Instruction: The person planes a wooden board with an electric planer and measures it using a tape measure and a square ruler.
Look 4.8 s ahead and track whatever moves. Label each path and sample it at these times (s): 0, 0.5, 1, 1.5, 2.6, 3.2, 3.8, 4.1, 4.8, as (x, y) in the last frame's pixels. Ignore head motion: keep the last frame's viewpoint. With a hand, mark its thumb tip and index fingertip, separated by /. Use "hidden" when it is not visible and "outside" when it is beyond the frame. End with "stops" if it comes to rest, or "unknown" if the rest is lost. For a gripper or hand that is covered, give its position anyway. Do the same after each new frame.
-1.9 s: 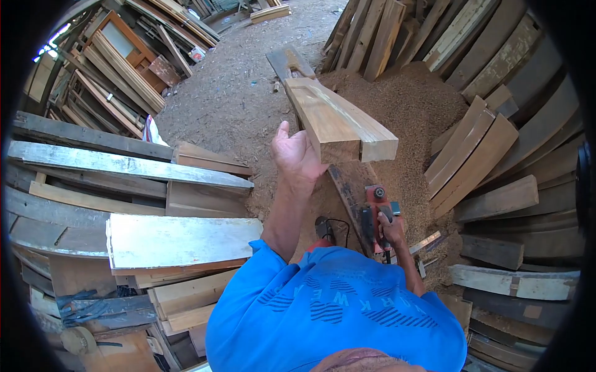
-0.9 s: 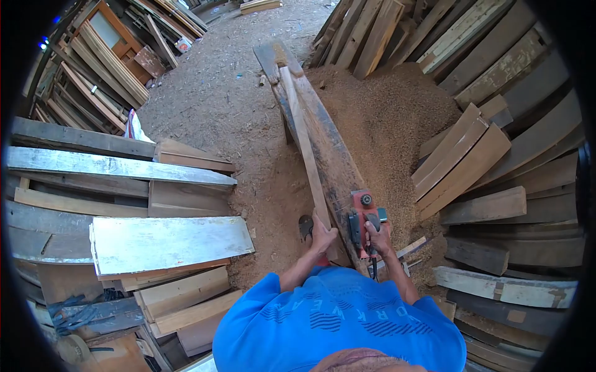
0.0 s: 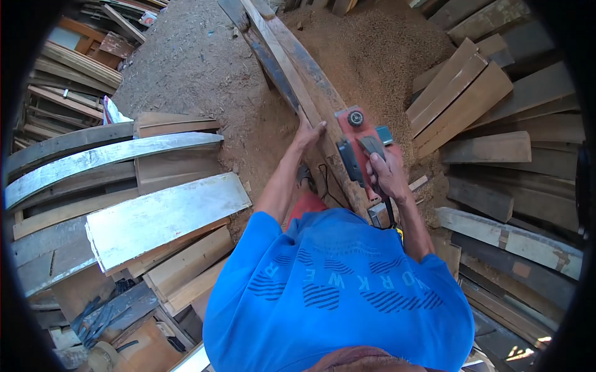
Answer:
long wooden board: (289, 74) (293, 80) (293, 80) (293, 80) (268, 41) (262, 42) (278, 56) (275, 72) (245, 49)
red electric planer: (363, 149) (344, 162) (301, 88) (339, 163) (245, 6) (262, 21) (354, 136) (357, 149) (356, 154)
left hand: (324, 125)/(305, 106) (329, 203)/(328, 196) (324, 189)/(320, 182) (329, 212)/(327, 204) (295, 83)/(292, 86) (300, 85)/(299, 89) (328, 119)/(300, 107) (307, 137)/(301, 121) (218, 75)/(275, 47)
right hand: (372, 154)/(368, 164) (347, 173)/(348, 175) (294, 73)/(298, 87) (342, 180)/(344, 179) outside/(246, 6) (265, 10)/(269, 22) (357, 131)/(357, 140) (356, 147)/(356, 156) (356, 147)/(355, 156)

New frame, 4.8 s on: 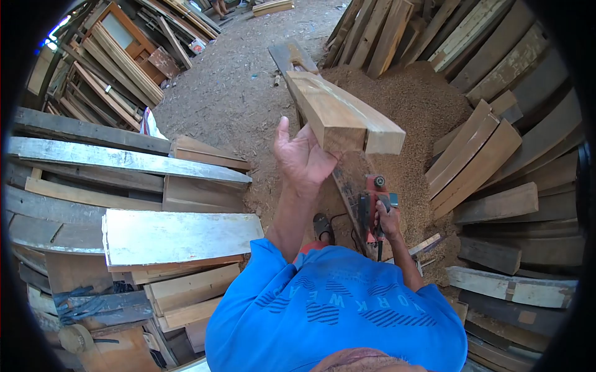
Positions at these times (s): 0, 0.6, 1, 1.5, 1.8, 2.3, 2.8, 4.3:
long wooden board: (340, 110) (355, 125) (338, 157) (311, 161) (312, 170) (313, 178) (313, 171) (295, 179)
metal square ruler: (423, 246) (416, 249) (411, 251) (420, 231) (373, 143) (280, 171) (283, 144) (399, 234)
left hand: (281, 119)/(329, 105) (309, 136)/(345, 122) (310, 173)/(351, 164) (300, 189)/(320, 185) (312, 210)/(324, 206) (317, 216)/(327, 209) (316, 218)/(326, 211) (266, 218)/(302, 205)
right hand: (379, 201)/(377, 210) (395, 266)/(404, 262) (388, 271)/(397, 267) (418, 231)/(423, 233) (402, 166)/(399, 164) (331, 170)/(329, 163) (327, 144)/(325, 139) (382, 258)/(385, 256)

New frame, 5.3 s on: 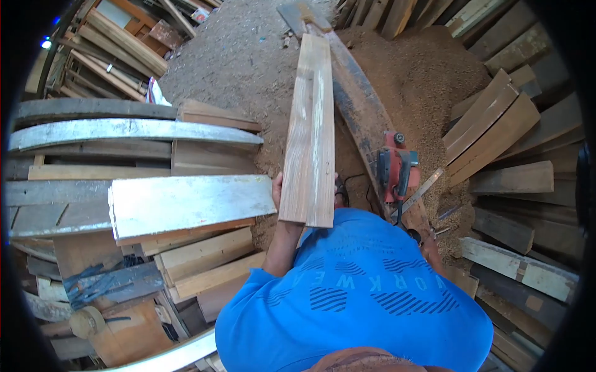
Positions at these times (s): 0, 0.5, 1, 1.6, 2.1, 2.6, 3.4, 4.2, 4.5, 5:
long wooden board: (311, 128) (316, 135) (318, 136) (314, 135) (318, 134) (322, 135) (316, 125) (301, 139) (239, 131) (312, 58)
yellow and black tape measure: hidden (438, 217) (357, 200) (412, 202) (362, 171) (377, 176) (430, 192) (413, 225) stops
left hand: (282, 171)/(318, 159) (289, 177)/(334, 169) (293, 182)/(326, 172) (289, 181)/(329, 168) (290, 181)/(337, 176) (292, 178)/(340, 178) (285, 184)/(315, 172) (265, 224)/(279, 209) (175, 214)/(187, 177) (311, 190)/(305, 178)
right hand: (416, 248)/(433, 232) (446, 211)/(441, 204) (355, 203)/(356, 189) (414, 206)/(409, 204) (360, 176)/(361, 167) (373, 183)/(374, 173) (423, 193)/(431, 185) (310, 135)/(292, 124) (276, 124)/(271, 95) (318, 34)/(314, 37)

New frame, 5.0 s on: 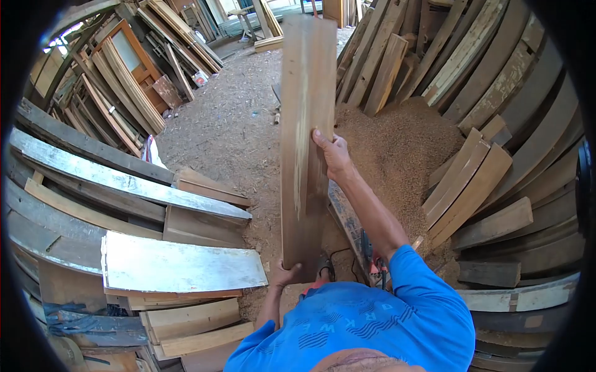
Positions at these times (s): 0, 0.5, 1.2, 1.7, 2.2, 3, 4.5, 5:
long wooden board: (305, 149) (320, 197) (337, 196) (336, 194) (336, 194) (338, 191) (327, 181) (331, 121)
left hand: (302, 266)/(295, 255) (296, 260)/(293, 261) (320, 236)/(309, 228) (324, 244)/(305, 226) (329, 240)/(306, 222) (343, 259)/(320, 230) (337, 239)/(351, 242) (323, 132)/(347, 127)
right hand: (314, 132)/(309, 132) (342, 171)/(341, 174) (390, 300)/(405, 283) (393, 301)/(404, 287) (393, 302)/(402, 285) (393, 302)/(401, 287) (346, 260)/(356, 252) (365, 177)/(369, 154)

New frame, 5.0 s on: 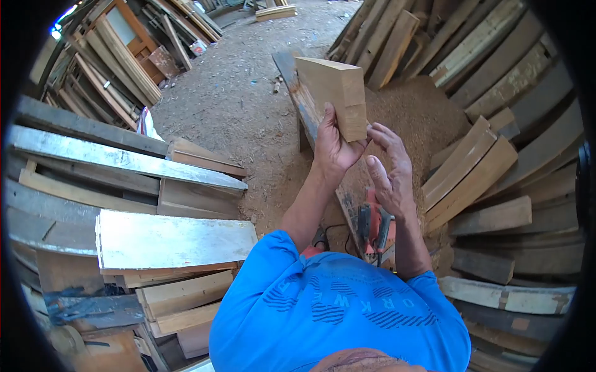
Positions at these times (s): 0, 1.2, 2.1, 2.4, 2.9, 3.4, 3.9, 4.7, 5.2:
long wooden board: (333, 93) (328, 128) (333, 144) stops
red electric planer: (375, 226) (375, 226) (377, 219) (382, 220) (365, 228) (340, 162) (315, 98) (363, 227) (346, 161)
left hand: (324, 104)/(351, 101) (333, 180)/(354, 186) (348, 179)/(328, 170) (349, 235)/(339, 220) (364, 266)/(365, 258) (355, 260)/(362, 256) (328, 222)/(326, 215) (326, 270)/(325, 263) (317, 250)/(314, 245)
right hand: (368, 158)/(375, 133) (343, 204)/(353, 190) (376, 230)/(380, 224) (381, 224)/(382, 219) (375, 232)/(370, 239) (340, 152)/(340, 162) (312, 77)/(310, 86) (370, 234)/(367, 238) (350, 150)/(347, 160)

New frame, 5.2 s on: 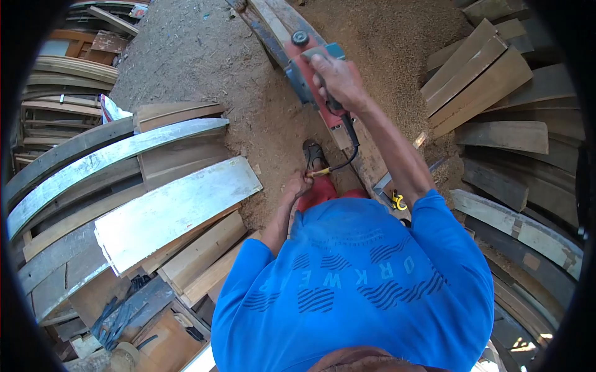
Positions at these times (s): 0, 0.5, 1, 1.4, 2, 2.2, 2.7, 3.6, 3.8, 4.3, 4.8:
long wooden board: (291, 46) (291, 46) (291, 46) (266, 28) (265, 19) (268, 24) (299, 68) (289, 51) (289, 51) (289, 51) (268, 31)
red electric planer: (315, 76) (353, 152) (302, 74) (259, 15) outside outside (331, 59) (332, 120) (316, 94) (284, 47) (258, 11)
left hand: (310, 179)/(307, 174) (322, 184)/(316, 175) (306, 135)/(308, 130) (320, 83)/(308, 78) (325, 86)/(299, 78) (325, 85)/(297, 76) (346, 171)/(338, 158) (357, 202)/(366, 193) (351, 191)/(356, 182) (328, 153)/(325, 147) (304, 74)/(303, 76)
right hand: (314, 62)/(315, 76) (356, 169)/(357, 170) (300, 70)/(307, 84) (259, 7)/(264, 20) outside outside (333, 42)/(331, 55) (334, 125)/(339, 135) (316, 92)/(321, 104) (281, 37)/(289, 52) (256, 2)/(262, 15)

